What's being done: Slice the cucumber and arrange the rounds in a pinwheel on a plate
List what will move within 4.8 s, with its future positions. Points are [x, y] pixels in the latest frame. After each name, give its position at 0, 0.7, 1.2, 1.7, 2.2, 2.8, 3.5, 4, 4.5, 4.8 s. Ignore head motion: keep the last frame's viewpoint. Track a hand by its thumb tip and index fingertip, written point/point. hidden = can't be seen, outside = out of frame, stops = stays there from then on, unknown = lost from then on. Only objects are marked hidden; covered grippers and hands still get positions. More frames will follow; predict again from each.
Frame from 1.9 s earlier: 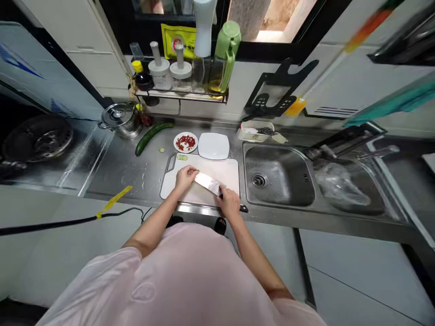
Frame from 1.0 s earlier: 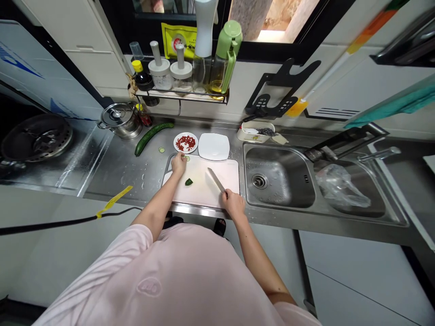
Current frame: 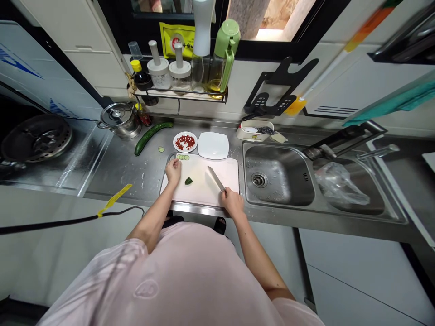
kitchen knife with black handle: [218, 181] [212, 180] [199, 184] [195, 183] [196, 183] [199, 189] [191, 179] [194, 183] [189, 177] [190, 177]
right hand: [225, 193]/[226, 193] [217, 190]/[219, 191] [205, 194]/[207, 195] [202, 192]/[204, 194] [202, 193]/[204, 194] [207, 199]/[207, 200] [198, 187]/[198, 188] [202, 192]/[202, 193] [196, 186]/[196, 186] [197, 186]/[196, 187]

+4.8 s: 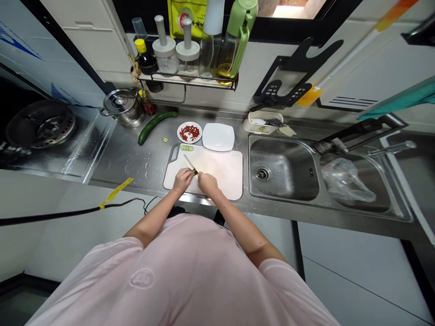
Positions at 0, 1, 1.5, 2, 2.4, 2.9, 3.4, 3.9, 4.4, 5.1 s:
kitchen knife with black handle: [194, 168] [193, 168] [199, 176] [194, 170] [193, 168] [198, 175] [193, 168] [194, 170] [199, 176] [202, 180]
right hand: [201, 177]/[200, 178] [200, 177]/[200, 178] [206, 185]/[205, 186] [202, 179]/[200, 180] [201, 178]/[199, 178] [205, 185]/[205, 186] [201, 178]/[199, 178] [203, 180]/[201, 180] [206, 186]/[205, 186] [210, 191]/[209, 192]

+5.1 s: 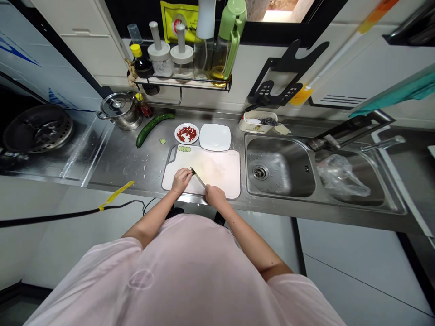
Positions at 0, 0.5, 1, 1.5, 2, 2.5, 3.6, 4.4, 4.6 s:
kitchen knife with black handle: [200, 180] [204, 185] [211, 180] [212, 178] [215, 178] [215, 180] [220, 177] stops
thin cucumber round: hidden hidden [210, 176] [210, 172] [207, 169] [203, 165] [191, 149] stops
left hand: [191, 175]/[193, 173] [191, 174]/[193, 172] [190, 173]/[192, 172] [187, 171]/[188, 167] [208, 173]/[207, 166] [202, 166]/[200, 166] [190, 150]/[191, 147] [189, 150]/[191, 148] [186, 152]/[188, 149]
right hand: [209, 190]/[208, 191] [212, 195]/[212, 196] [219, 187]/[219, 186] [220, 187]/[221, 178] [218, 186]/[220, 175] [220, 189]/[222, 178] [227, 189]/[229, 180] stops

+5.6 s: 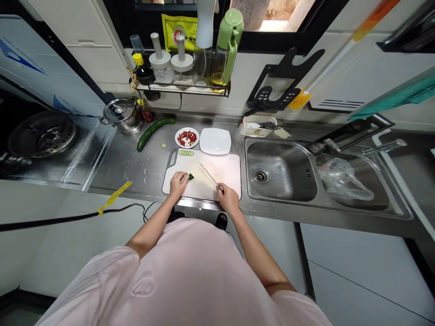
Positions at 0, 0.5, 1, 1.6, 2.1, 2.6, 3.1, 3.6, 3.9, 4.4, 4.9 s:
kitchen knife with black handle: [211, 177] [201, 179] [198, 179] [199, 181] [200, 182] [194, 176] [189, 171] [194, 175] [190, 171] [195, 177] [193, 175]
right hand: [219, 188]/[218, 185] [208, 189]/[209, 190] [205, 188]/[206, 189] [207, 191]/[207, 192] [208, 193]/[207, 193] [202, 185]/[202, 186] [197, 180]/[197, 180] [201, 185]/[200, 186] [197, 180]/[196, 181] [201, 186]/[201, 187] [201, 185]/[200, 186]

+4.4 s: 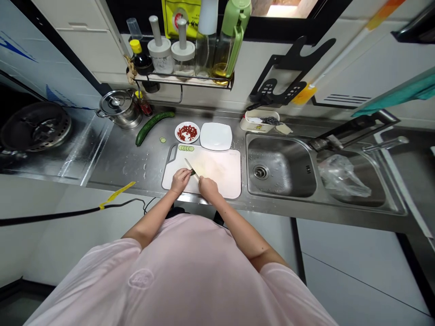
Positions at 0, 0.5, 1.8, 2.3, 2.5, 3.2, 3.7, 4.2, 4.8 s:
kitchen knife with black handle: [194, 172] [193, 171] [191, 169] [195, 175] [193, 171] [191, 168] [196, 175] [201, 181] [205, 185]
right hand: [201, 181]/[201, 182] [201, 180]/[200, 182] [199, 179]/[197, 178] [204, 186]/[202, 186] [201, 182]/[199, 181] [199, 178]/[197, 178] [204, 185]/[202, 185] [209, 192]/[207, 191] [212, 194]/[212, 195]

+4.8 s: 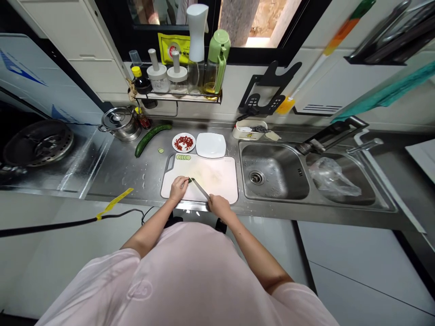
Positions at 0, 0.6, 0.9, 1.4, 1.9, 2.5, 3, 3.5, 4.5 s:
kitchen knife with black handle: [203, 191] [208, 181] [208, 181] [214, 185] [220, 181] [223, 177] [221, 176] [217, 178] [207, 180]
thin cucumber round: hidden [204, 176] [204, 174] [203, 176] [194, 167] [190, 158] stops
left hand: [187, 182]/[190, 179] [187, 181]/[189, 178] [184, 178]/[184, 173] [206, 180]/[206, 176] [193, 168]/[191, 168] [188, 159]/[188, 158] [188, 158]/[190, 156] [184, 169]/[185, 168] [188, 180]/[189, 178]
right hand: [210, 200]/[211, 201] [216, 192]/[217, 185] [216, 190]/[218, 182] [219, 193]/[220, 184] [224, 193]/[225, 189] [226, 188]/[228, 193] [225, 188]/[227, 193] [221, 188]/[223, 192] [212, 191]/[213, 192]

